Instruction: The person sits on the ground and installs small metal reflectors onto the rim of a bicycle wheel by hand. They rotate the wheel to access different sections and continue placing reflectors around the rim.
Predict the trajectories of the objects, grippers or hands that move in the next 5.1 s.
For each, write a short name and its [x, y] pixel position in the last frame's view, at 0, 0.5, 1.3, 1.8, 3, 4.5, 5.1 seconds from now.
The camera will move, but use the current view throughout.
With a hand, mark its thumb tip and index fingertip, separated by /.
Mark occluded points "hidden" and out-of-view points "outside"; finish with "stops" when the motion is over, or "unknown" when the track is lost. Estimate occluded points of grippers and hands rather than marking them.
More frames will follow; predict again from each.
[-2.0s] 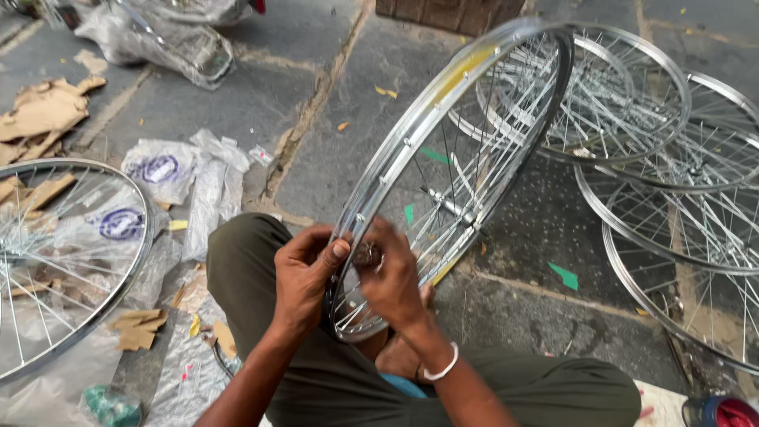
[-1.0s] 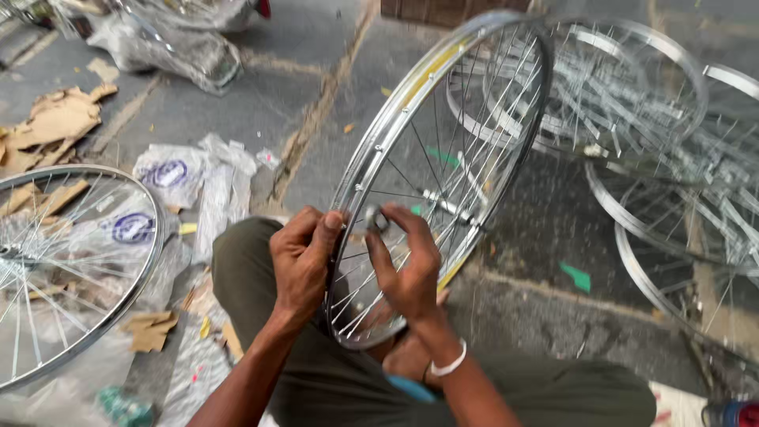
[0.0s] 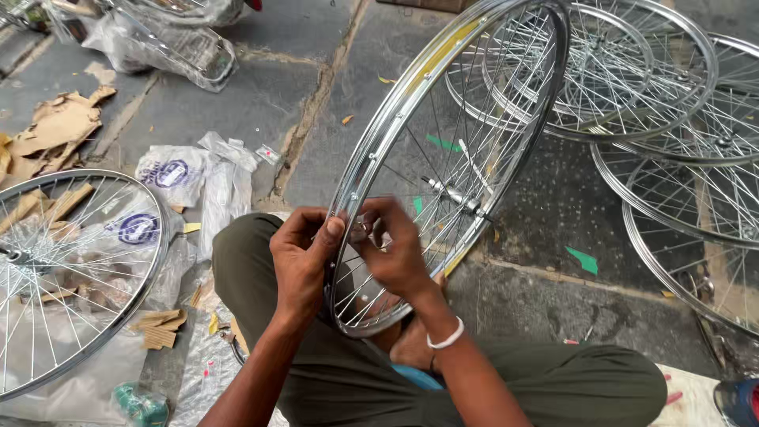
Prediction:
small round metal spoke key: [363, 228] [358, 235] [360, 228] [360, 229] [368, 232] [359, 237] [351, 239]
left hand: [336, 226]/[338, 228] [335, 228]/[341, 224] [340, 230]/[349, 227] [338, 221]/[348, 229] [337, 229]/[343, 231] [334, 222]/[340, 221] [323, 227]/[322, 243]
right hand: [354, 236]/[365, 216] [362, 251]/[362, 241] [347, 249]/[364, 219] [349, 238]/[361, 214] [359, 240]/[368, 217] [356, 250]/[362, 223] [358, 260]/[347, 225]

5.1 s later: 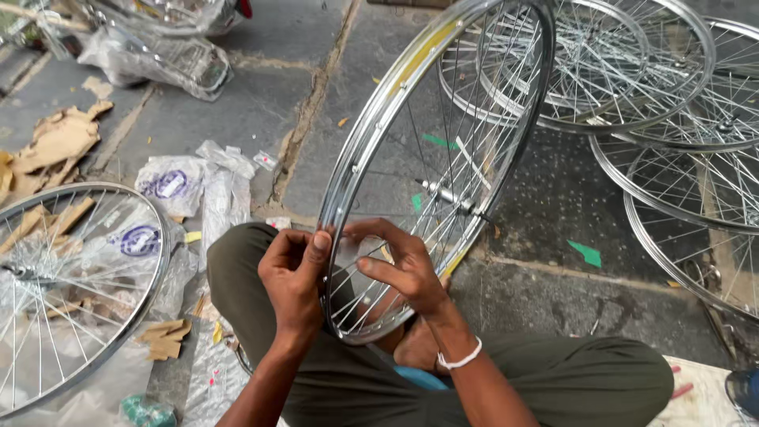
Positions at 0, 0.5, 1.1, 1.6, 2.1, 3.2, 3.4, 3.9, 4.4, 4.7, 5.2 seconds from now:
chrome spoked bicycle wheel with yellow mark: [436, 167] [446, 165] [445, 167] [444, 177] [446, 176] [443, 171] [442, 174] [417, 183] [432, 177] [435, 178] [443, 186]
small round metal spoke key: [347, 247] [353, 236] [355, 237] [355, 244] [359, 249] [357, 240] [356, 240] [373, 238] [352, 258] [355, 257] [360, 258]
left hand: [319, 236]/[320, 251] [327, 235]/[333, 229] [330, 243]/[335, 233] [335, 240]/[346, 233] [328, 230]/[334, 232] [333, 235]/[339, 235] [331, 235]/[341, 236] [325, 186]/[331, 231] [328, 248]/[335, 246] [332, 257]/[341, 247] [338, 243]/[338, 262]
right hand: [355, 268]/[343, 233] [360, 244]/[365, 214] [347, 248]/[357, 219] [348, 254]/[355, 226] [348, 249]/[364, 233] [340, 258]/[341, 228] [337, 260]/[336, 232] [359, 252]/[372, 239] [350, 271]/[357, 245] [348, 274]/[359, 249] [353, 281]/[350, 249]

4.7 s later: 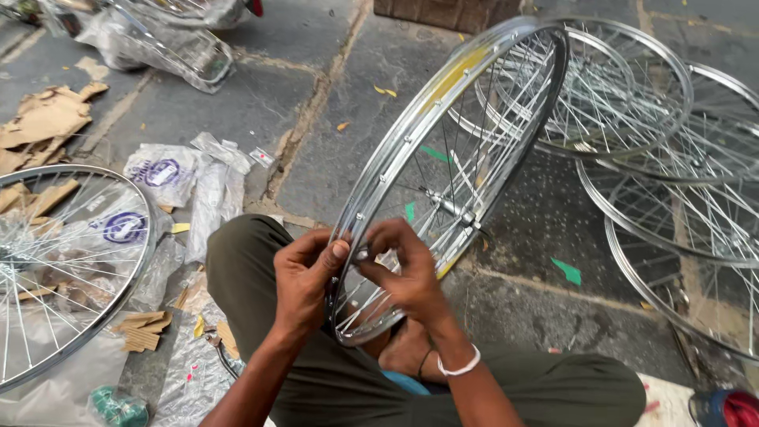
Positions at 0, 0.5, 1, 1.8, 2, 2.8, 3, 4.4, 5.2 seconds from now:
chrome spoked bicycle wheel with yellow mark: [447, 180] [452, 190] [453, 180] [445, 193] [436, 178] [441, 196] [441, 189] [444, 194] [431, 199]
small round metal spoke key: [363, 253] [368, 254] [373, 243] [369, 246] [366, 231] [371, 248] [363, 234] [371, 239] [399, 213]
left hand: [343, 251]/[349, 242] [347, 238]/[344, 257] [362, 246]/[370, 250] [345, 229]/[352, 233] [353, 200]/[335, 235] [338, 228]/[339, 228] [339, 233]/[344, 229] [340, 220]/[345, 225] [349, 195]/[341, 230]
right hand: [355, 269]/[367, 245] [359, 276]/[358, 245] [357, 256]/[374, 241] [367, 250]/[372, 238] [374, 254]/[374, 245] [350, 249]/[357, 223] [348, 238]/[361, 222] [358, 243]/[375, 235] [390, 226]/[409, 207]

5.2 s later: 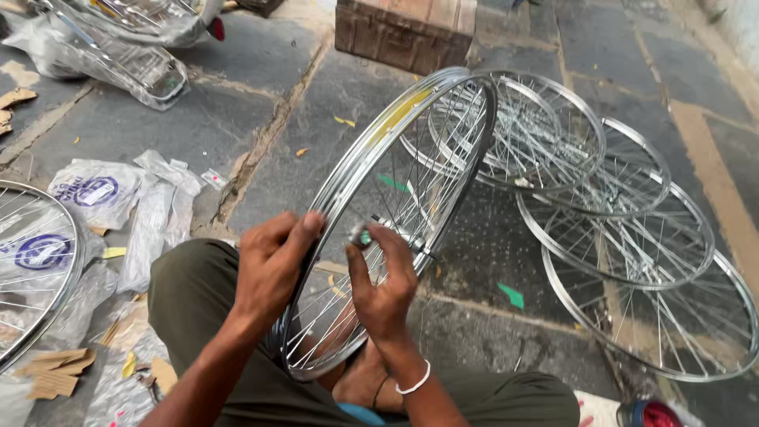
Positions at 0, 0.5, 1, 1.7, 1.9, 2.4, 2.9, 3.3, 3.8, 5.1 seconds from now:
chrome spoked bicycle wheel with yellow mark: [390, 223] [394, 207] [400, 214] [404, 210] [404, 206] [402, 214] [404, 207] [402, 212] [407, 211] [403, 200]
small round metal spoke key: [361, 236] [323, 265] [341, 261] [325, 273] [328, 265] [328, 266] [330, 262] [328, 265] [338, 266] [319, 261]
left hand: [313, 219]/[304, 253] [295, 256]/[300, 256] [308, 263]/[313, 250] [306, 259]/[311, 261] [303, 261]/[309, 259] [303, 252]/[304, 272] [308, 258]/[321, 261] [305, 245]/[307, 262] [319, 260]/[331, 262] [296, 255]/[293, 278]
right hand: [352, 248]/[370, 230] [320, 266]/[324, 252] [332, 275]/[343, 258] [315, 287]/[319, 263] [319, 273]/[330, 253] [329, 284]/[324, 262] [316, 274]/[332, 260] [322, 270]/[337, 258] [320, 280]/[336, 263] [321, 296]/[322, 252]

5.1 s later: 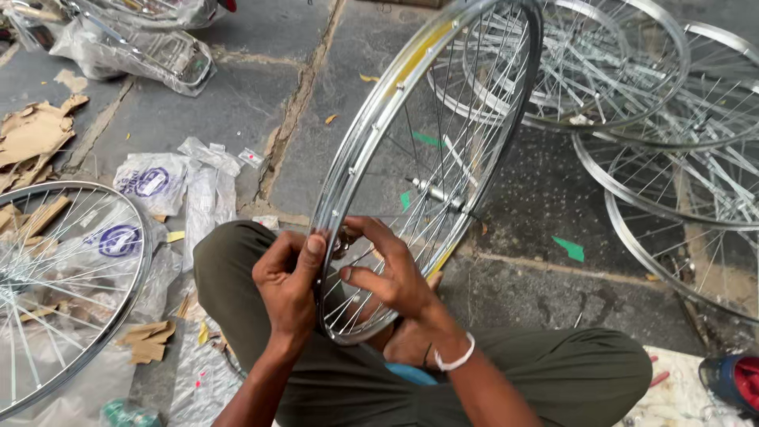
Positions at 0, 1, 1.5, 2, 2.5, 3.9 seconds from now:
small round metal spoke key: [342, 241] [341, 238] [353, 239] stops
left hand: [315, 236]/[316, 259] [323, 242]/[337, 235] [331, 233]/[337, 232] [333, 236]/[345, 233] [328, 224]/[335, 226] [330, 225]/[335, 230]
right hand: [347, 276]/[344, 231] [332, 255]/[343, 228] [348, 247]/[359, 226] [333, 244]/[357, 230] [349, 246]/[361, 229] [352, 239]/[365, 218]

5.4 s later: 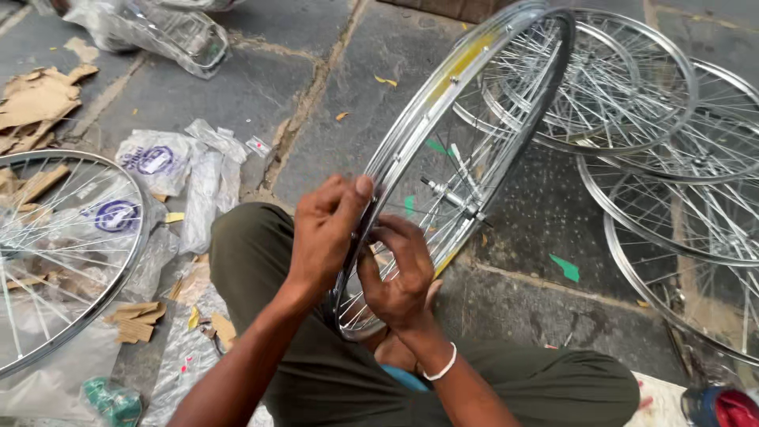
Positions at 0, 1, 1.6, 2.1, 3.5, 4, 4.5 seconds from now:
chrome spoked bicycle wheel with yellow mark: [452, 172] [460, 163] [459, 160] [460, 168] [458, 163] [462, 166] [464, 156]
small round metal spoke key: [370, 234] [390, 240] [366, 241] [366, 242] [372, 235] [375, 233] [371, 227]
left hand: [365, 178]/[355, 211] [344, 237]/[340, 262] [340, 235]/[339, 259] [346, 230]/[348, 236] [355, 233]/[366, 233] [351, 220]/[358, 222] [351, 218]/[357, 220]
right hand: [361, 237]/[372, 221] [376, 255]/[391, 239] [368, 269]/[371, 225] [366, 259]/[372, 228] [363, 249]/[377, 238] [362, 240]/[372, 230] [366, 231]/[372, 224]

